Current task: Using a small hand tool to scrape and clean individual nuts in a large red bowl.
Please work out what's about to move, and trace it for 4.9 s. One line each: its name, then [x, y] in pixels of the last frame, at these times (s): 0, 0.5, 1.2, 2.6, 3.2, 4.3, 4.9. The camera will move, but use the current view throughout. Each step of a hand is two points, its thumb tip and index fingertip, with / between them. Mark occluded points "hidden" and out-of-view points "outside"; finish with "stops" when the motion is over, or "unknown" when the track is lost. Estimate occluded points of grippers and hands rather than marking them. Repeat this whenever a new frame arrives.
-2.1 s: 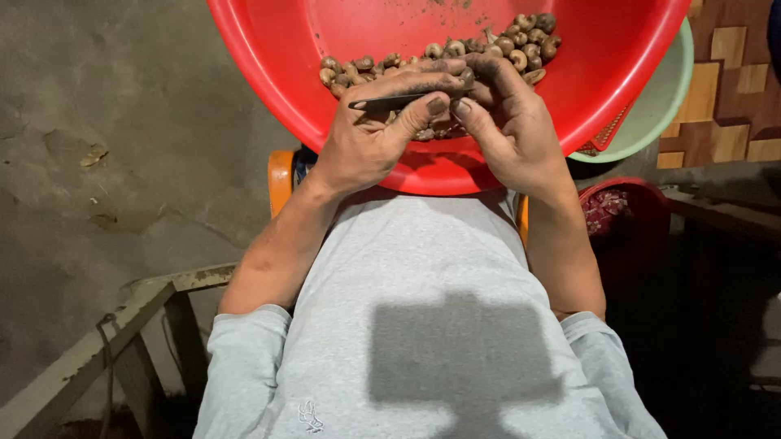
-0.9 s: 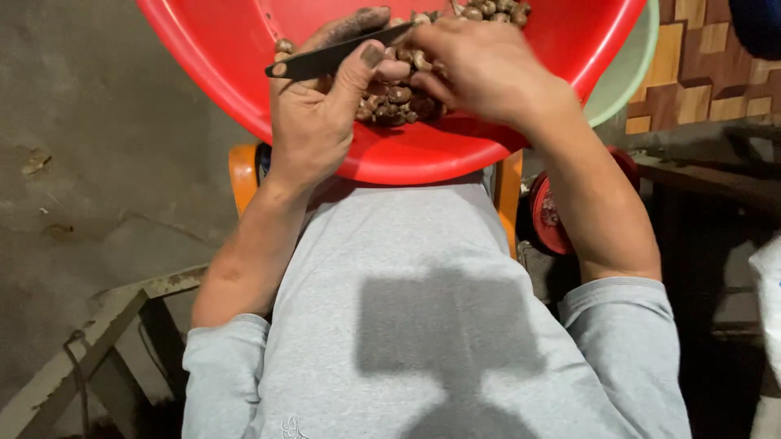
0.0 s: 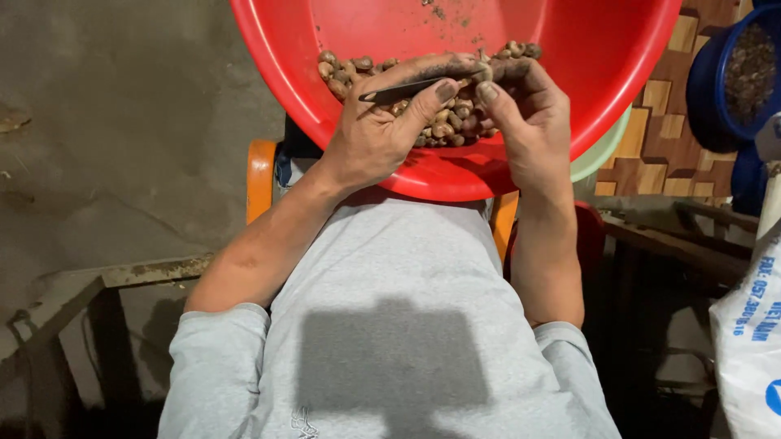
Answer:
small black knife: [409, 89] [420, 100] [428, 104] [396, 75] [415, 83] [413, 102] [405, 93]
brown cashew nut: [482, 73] [480, 102] [480, 98] hidden hidden hidden hidden
left hand: [451, 88]/[467, 63] [464, 105]/[480, 78] [465, 111]/[478, 87] [435, 71]/[447, 66] [452, 94]/[464, 91] [468, 103]/[484, 85] [447, 95]/[453, 88]
right hand: [484, 85]/[485, 77] [470, 112]/[493, 91] [469, 104]/[486, 73] [522, 68]/[522, 50] [453, 95]/[455, 77] [464, 110]/[488, 87] [464, 112]/[481, 87]

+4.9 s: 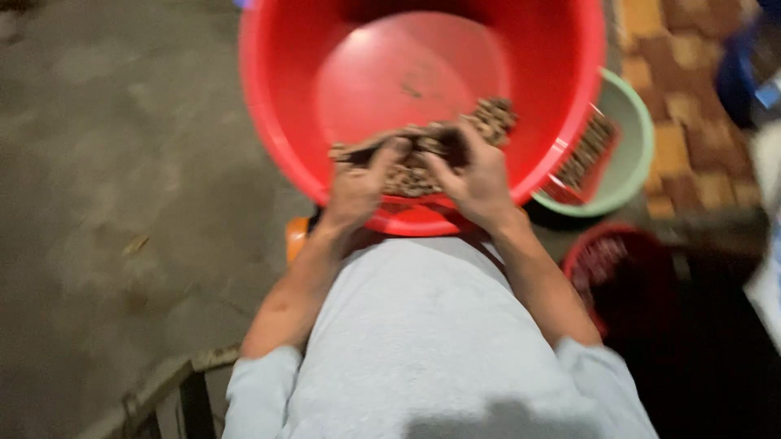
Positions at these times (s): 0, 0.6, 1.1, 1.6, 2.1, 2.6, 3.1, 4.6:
small black knife: [376, 151] [366, 140] [367, 136] [370, 142] [362, 145] [371, 147] [374, 155] [364, 143]
left hand: [406, 145]/[411, 140] [392, 129]/[403, 123] [394, 128]/[403, 117] [394, 136]/[406, 121] [392, 132]/[403, 132] [399, 143]/[394, 181] [408, 147]/[416, 134] [394, 136]/[406, 127]
right hand: [425, 155]/[432, 134] [658, 105]/[678, 113] [459, 123]/[460, 105] [419, 151]/[423, 126] [419, 150]/[425, 126] [435, 150]/[437, 134] [429, 154]/[435, 133] unknown

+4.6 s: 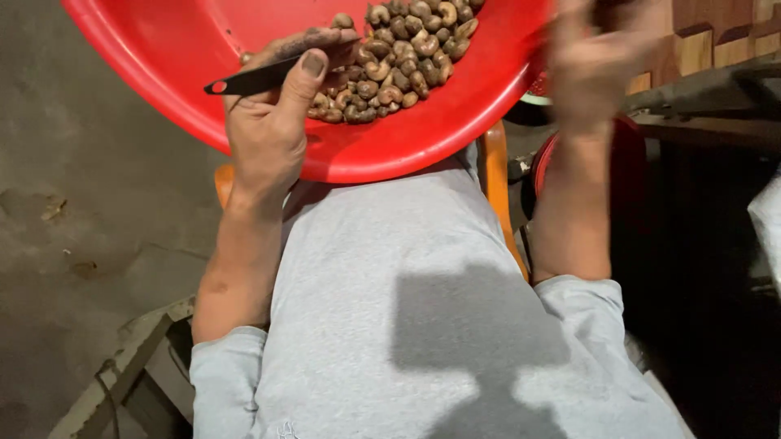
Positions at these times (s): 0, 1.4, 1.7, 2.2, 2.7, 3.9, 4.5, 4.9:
small black knife: [275, 72] [299, 72] [315, 82] [319, 90] [319, 91] [284, 74] [297, 73] [304, 83]
brown cashew nut: hidden [379, 40] [384, 50] [388, 53] [382, 46] hidden hidden hidden
left hand: [319, 55]/[336, 36] [340, 69]/[356, 45] [350, 68]/[366, 40] [362, 74]/[366, 46] [359, 74]/[371, 46] [324, 58]/[335, 26] [332, 56]/[339, 27] [336, 67]/[348, 29]

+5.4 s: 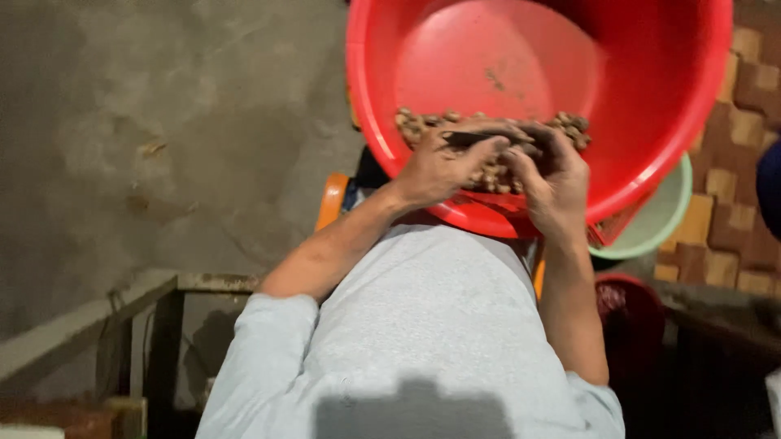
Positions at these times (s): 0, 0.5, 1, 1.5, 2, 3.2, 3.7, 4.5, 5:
small black knife: [473, 138] [464, 132] [465, 135] [489, 156] [470, 150] [459, 134] [457, 140] [464, 143] [462, 145]
brown cashew nut: [517, 145] [522, 133] [532, 138] [534, 144] [519, 146] hidden hidden hidden hidden
left hand: [502, 140]/[518, 129] [501, 136]/[510, 126] [497, 135]/[503, 127] [523, 155]/[530, 147] [510, 152]/[522, 138] [499, 133]/[503, 123] [495, 141]/[505, 128] [495, 143]/[504, 125] [491, 145]/[505, 127]
right hand: [508, 151]/[519, 129] [515, 145]/[535, 116] [524, 151]/[540, 122] [523, 158]/[546, 125] [512, 157]/[533, 126] [595, 141]/[586, 129] [739, 175]/[743, 172] [463, 152]/[462, 128] [509, 141]/[520, 129]

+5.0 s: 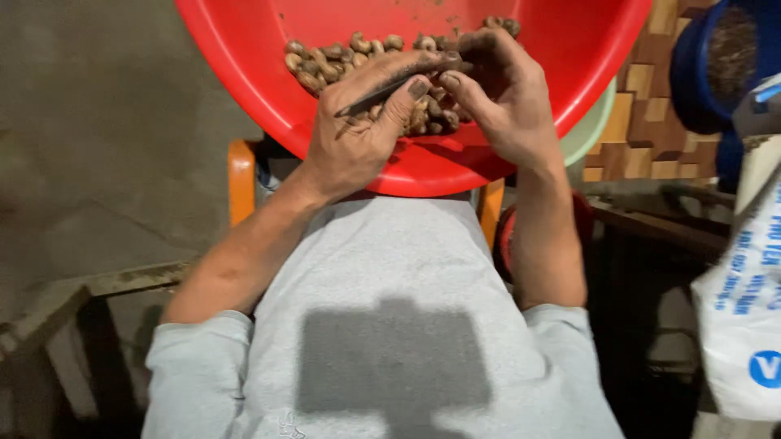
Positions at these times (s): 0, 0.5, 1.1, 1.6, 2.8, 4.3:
small black knife: [384, 90] [387, 98] [385, 100] [403, 103] [383, 82] [390, 99]
brown cashew nut: [449, 65] [452, 87] [450, 87] [460, 86] hidden hidden
left hand: [420, 87]/[434, 58] [431, 97]/[448, 73] [434, 97]/[451, 77] [447, 98]/[454, 83] [419, 78]/[425, 67] [432, 91]/[447, 72]
right hand: [441, 74]/[452, 56] [437, 102]/[451, 54] [434, 106]/[453, 62] [446, 106]/[476, 62] [491, 55]/[513, 35] [445, 89]/[443, 49]

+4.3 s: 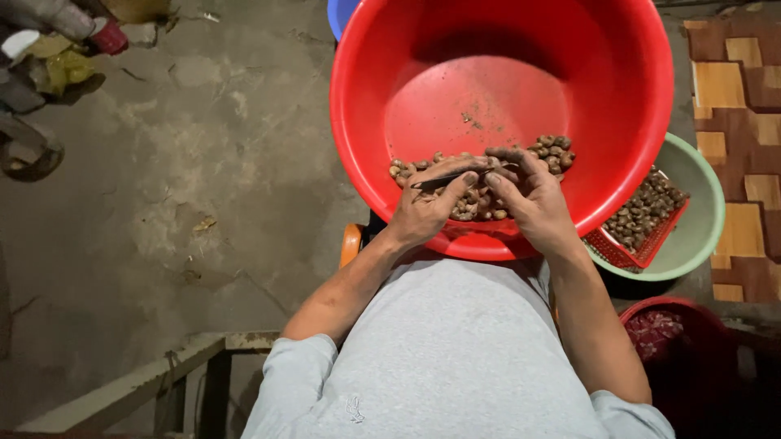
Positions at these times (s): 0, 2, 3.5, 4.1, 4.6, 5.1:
left hand: [474, 173]/[484, 162] [476, 182]/[485, 175] [472, 175]/[479, 163] [479, 180]/[491, 167] [486, 182]/[497, 171] [485, 189]/[493, 178]
right hand: [492, 178]/[491, 153] [520, 159]/[525, 143] [488, 186]/[492, 165] [500, 180]/[501, 155] [496, 190]/[495, 160] [494, 191]/[492, 157]

